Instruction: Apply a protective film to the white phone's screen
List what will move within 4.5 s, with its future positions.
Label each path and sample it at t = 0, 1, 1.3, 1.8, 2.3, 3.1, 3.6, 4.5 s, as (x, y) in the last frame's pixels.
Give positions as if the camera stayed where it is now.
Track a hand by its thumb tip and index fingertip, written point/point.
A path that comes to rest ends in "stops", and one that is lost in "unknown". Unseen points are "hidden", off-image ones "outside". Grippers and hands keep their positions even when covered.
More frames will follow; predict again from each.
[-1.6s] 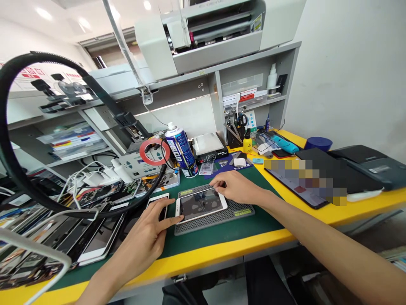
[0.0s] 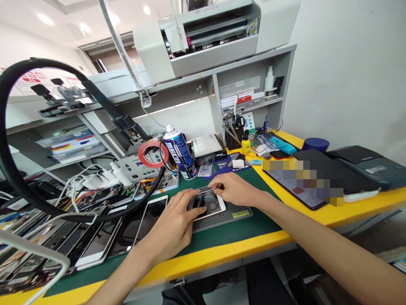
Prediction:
left hand: (185, 219)/(209, 210) (165, 216)/(178, 207) (167, 217)/(179, 208) (185, 209)/(200, 201) (199, 204)/(212, 197) (198, 198)/(206, 191) (188, 215)/(191, 195) (187, 219)/(190, 189)

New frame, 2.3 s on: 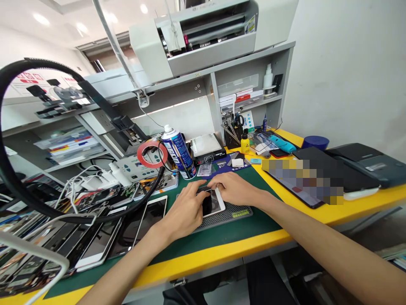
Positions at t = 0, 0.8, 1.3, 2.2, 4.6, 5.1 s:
white phone: (206, 204) (203, 204) (196, 207) (195, 207) (181, 193) (174, 194)
clear protective film: (207, 202) (204, 203) (197, 205) (195, 206) (182, 193) (175, 194)
left hand: (198, 204)/(211, 197) (197, 197)/(205, 190) (187, 215)/(191, 195) (186, 219)/(189, 189) unknown
right hand: (221, 188)/(208, 191) (220, 191)/(207, 190) (220, 188)/(207, 189) (211, 190)/(204, 187) (202, 197)/(202, 185) (197, 202)/(197, 192)

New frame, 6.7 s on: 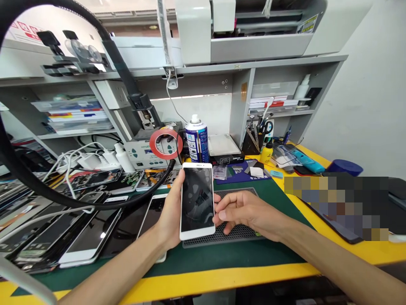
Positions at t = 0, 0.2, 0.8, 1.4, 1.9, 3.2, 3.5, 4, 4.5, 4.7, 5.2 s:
white phone: (197, 200) (197, 200) (194, 197) (196, 198) (199, 201) (213, 217) stops
clear protective film: (198, 200) (197, 200) (194, 197) (196, 198) (200, 201) (216, 208) (214, 209) (211, 210) stops
left hand: (187, 173)/(215, 187) (185, 172)/(216, 187) (179, 171)/(210, 184) (177, 171)/(212, 189) (183, 173)/(215, 192) (196, 188)/(196, 206) (193, 190)/(193, 208) (190, 195)/(189, 207) (191, 206)/(190, 210) stops
right hand: (218, 216)/(217, 214) (218, 216)/(216, 214) (220, 218)/(215, 215) (219, 219)/(215, 219) (214, 224)/(220, 228) (235, 191)/(230, 186) (235, 193)/(231, 186) (225, 197)/(225, 191) stops

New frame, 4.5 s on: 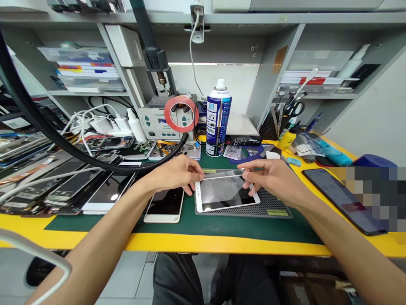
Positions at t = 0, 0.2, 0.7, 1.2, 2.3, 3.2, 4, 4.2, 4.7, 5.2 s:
left hand: (207, 178)/(204, 182) (208, 178)/(204, 182) (207, 179)/(205, 183) (213, 178)/(208, 183) (207, 179)/(206, 183) (206, 181)/(206, 183) (208, 180)/(208, 182) (208, 179)/(208, 181) (213, 177)/(213, 176) (218, 168)/(215, 168)
right hand: (242, 174)/(238, 170) (243, 174)/(239, 170) (244, 175)/(240, 171) (249, 177)/(244, 174) (248, 178)/(243, 176) (249, 180)/(243, 175) (249, 180)/(245, 173) (249, 180)/(245, 174) (248, 173)/(241, 174) (254, 184)/(241, 177)

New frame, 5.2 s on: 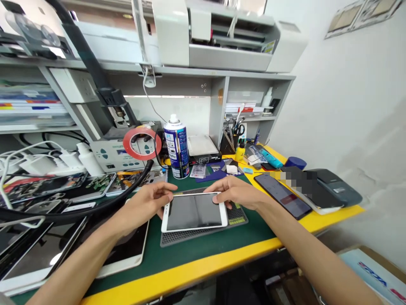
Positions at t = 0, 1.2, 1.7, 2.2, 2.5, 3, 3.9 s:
black felt-edged squeegee: hidden hidden (231, 167) (228, 163) (227, 162) (226, 179) (219, 202)
left hand: (179, 193)/(179, 193) (175, 203)/(179, 199) (169, 235)/(178, 196) stops
right hand: (212, 200)/(203, 196) (240, 165)/(242, 161) (227, 166)/(229, 163) (227, 164)/(229, 159) (229, 162)/(230, 158) (224, 176)/(235, 181) (215, 197)/(231, 198)

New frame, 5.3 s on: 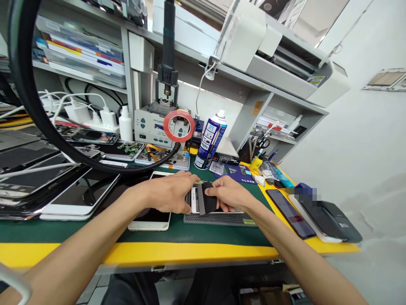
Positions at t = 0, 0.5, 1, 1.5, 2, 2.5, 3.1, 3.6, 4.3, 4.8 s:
white phone: (206, 201) (215, 203) (217, 200) (215, 199) (213, 201) (211, 201) (209, 201) (215, 203) stops
black felt-edged squeegee: (207, 198) (210, 191) (244, 184) (216, 214) (212, 203) (210, 207) (206, 195) (220, 193) (220, 196) (214, 203)
left hand: (190, 211)/(201, 186) (191, 211)/(198, 186) (196, 215)/(201, 184) (200, 215)/(205, 185) (200, 217)/(206, 185) unknown
right hand: (206, 192)/(216, 202) (209, 185)/(219, 193) (244, 184)/(255, 188) (233, 223)/(218, 214) (225, 204)/(214, 197) (223, 204)/(211, 200) (216, 195)/(205, 190) (225, 192)/(220, 193) (219, 191)/(219, 195) (215, 200)/(222, 205)

